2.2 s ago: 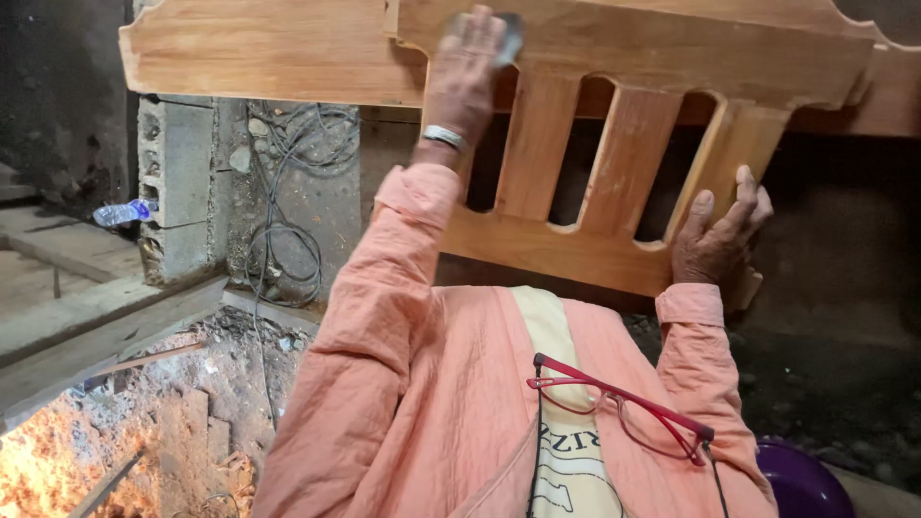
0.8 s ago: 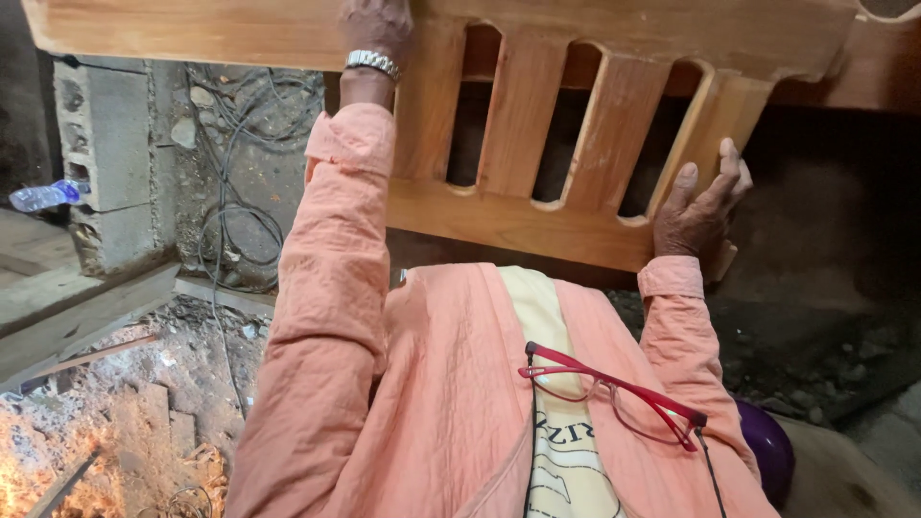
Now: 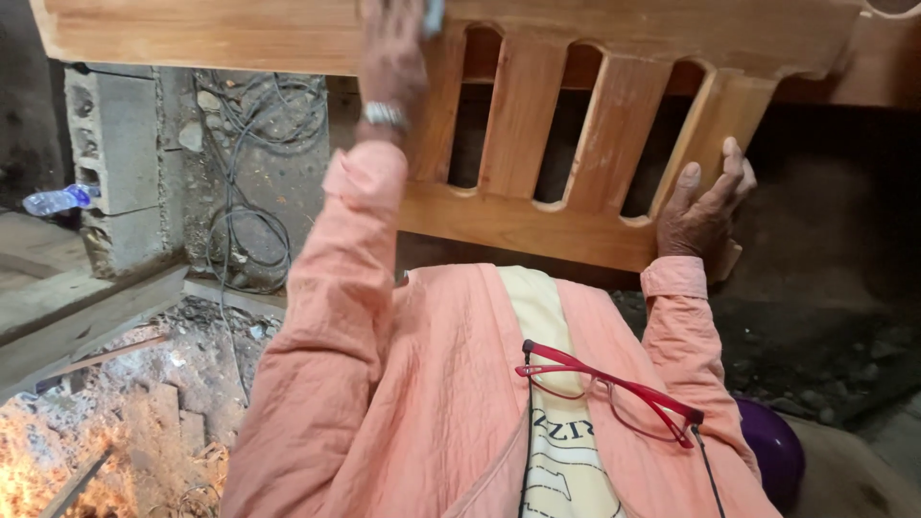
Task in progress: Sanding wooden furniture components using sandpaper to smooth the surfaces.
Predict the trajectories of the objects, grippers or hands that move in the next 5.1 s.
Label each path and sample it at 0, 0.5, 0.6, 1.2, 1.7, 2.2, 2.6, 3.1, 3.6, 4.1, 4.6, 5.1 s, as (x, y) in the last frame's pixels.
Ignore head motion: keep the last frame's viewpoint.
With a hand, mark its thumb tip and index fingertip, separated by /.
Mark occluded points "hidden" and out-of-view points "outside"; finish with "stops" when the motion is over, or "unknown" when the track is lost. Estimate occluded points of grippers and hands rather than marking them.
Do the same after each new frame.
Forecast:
folded gray sandpaper: (414, 14) (422, 9) (424, 8) (430, 101) (428, 121) (422, 63) (413, 216) (408, 213) (387, 190) (420, 161) (429, 215) (429, 240)

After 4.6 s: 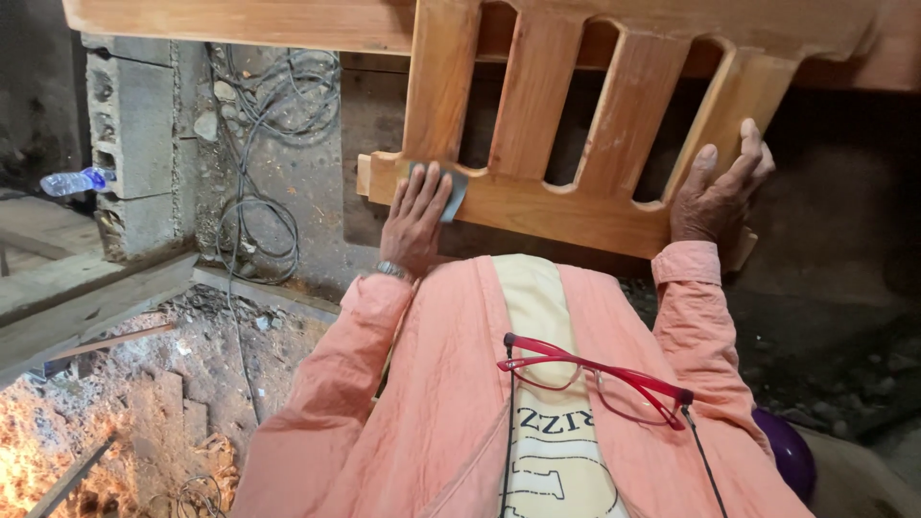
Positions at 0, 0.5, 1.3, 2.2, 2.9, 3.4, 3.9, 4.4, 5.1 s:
folded gray sandpaper: (437, 191) (437, 217) (466, 211) (538, 168) (582, 175) (540, 227) (585, 167) (579, 173) (594, 169)
left hand: (433, 211)/(447, 178) (460, 256)/(449, 208) (466, 228)/(486, 203) (536, 192)/(561, 170) (570, 198)/(604, 183) (532, 236)/(565, 228) (579, 204)/(602, 174) (539, 195)/(546, 150) (539, 176)/(547, 141)
right hand: (714, 149)/(750, 126) (715, 148)/(750, 123) (711, 146)/(747, 121) (710, 149)/(745, 124) (711, 148)/(747, 123) (710, 147)/(746, 121) (578, 194)/(601, 154) (554, 205)/(571, 163) (602, 198)/(590, 164)

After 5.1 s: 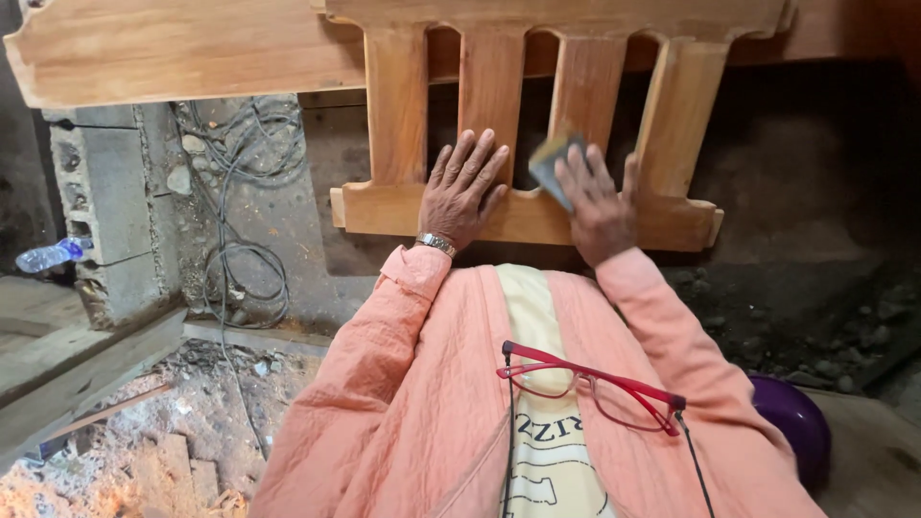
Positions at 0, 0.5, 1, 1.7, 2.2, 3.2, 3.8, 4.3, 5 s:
folded gray sandpaper: (560, 168) (562, 220) (567, 219) (566, 215) (564, 107) (640, 214) (652, 230) (638, 233) (654, 199)
right hand: (572, 194)/(555, 165) (572, 237)/(550, 215) (572, 233)/(557, 207) (572, 238)/(553, 212) (581, 149)/(562, 108) (654, 240)/(637, 206) (637, 248)/(643, 224) (628, 244)/(631, 221) (643, 220)/(650, 191)

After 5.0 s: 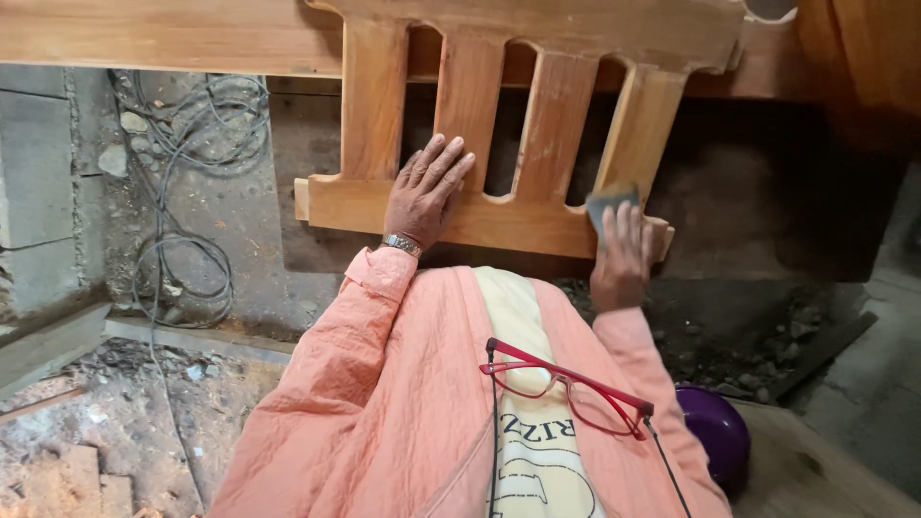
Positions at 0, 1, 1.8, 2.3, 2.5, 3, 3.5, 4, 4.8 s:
folded gray sandpaper: (613, 211) (644, 95) (714, 23) (709, 55) (734, 18) (602, 230) (621, 173) (641, 167) (648, 238)
right hand: (602, 231)/(610, 203) (634, 130)/(640, 93) (697, 49)/(705, 15) (696, 77)/(706, 41) (718, 30)/outside (598, 252)/(590, 222) (606, 198)/(610, 166) (619, 194)/(630, 165) (627, 259)/(637, 233)

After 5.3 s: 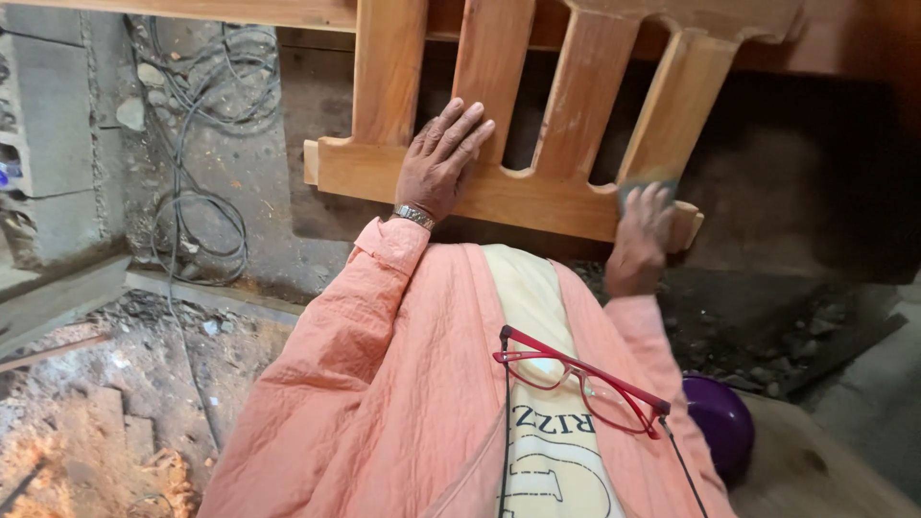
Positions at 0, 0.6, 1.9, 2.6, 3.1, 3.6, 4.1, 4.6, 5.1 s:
folded gray sandpaper: (648, 199) (655, 119) (581, 95) (562, 120) (606, 34) (598, 41) (498, 153) outside outside
left hand: (479, 145)/(496, 122) (472, 149)/(490, 123) (455, 154)/(461, 122) (456, 153)/(460, 121) (452, 154)/(459, 124) (450, 151)/(457, 122) (369, 127)/(355, 102) stops
right hand: (633, 228)/(642, 187) (642, 159)/(645, 115) (573, 137)/(563, 100) (566, 153)/(551, 117) (596, 86)/(592, 44) (609, 107)/(586, 53) (518, 166)/(504, 147) outside outside

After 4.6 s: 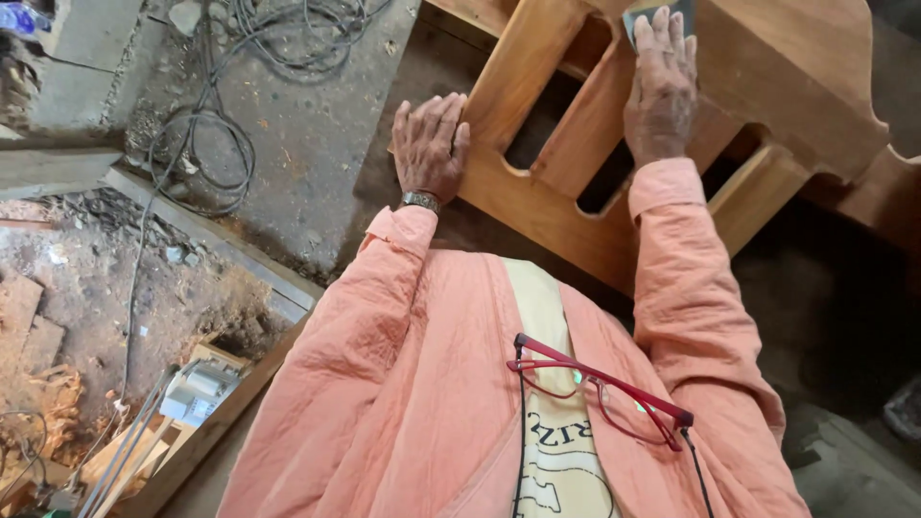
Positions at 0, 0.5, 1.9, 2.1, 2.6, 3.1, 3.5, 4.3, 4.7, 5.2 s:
folded gray sandpaper: (658, 24) (625, 30) (578, 119) outside (755, 25) (704, 29) (855, 144) (849, 149) (651, 5) (830, 142)
right hand: (652, 66)/(640, 22) (638, 68)/(609, 30) (589, 145)/(567, 119) (669, 36)/outside (720, 66)/(747, 20) (701, 74)/(686, 32) (829, 153)/(841, 130) (822, 171)/(838, 139) (653, 53)/(645, 5) (803, 167)/(814, 134)

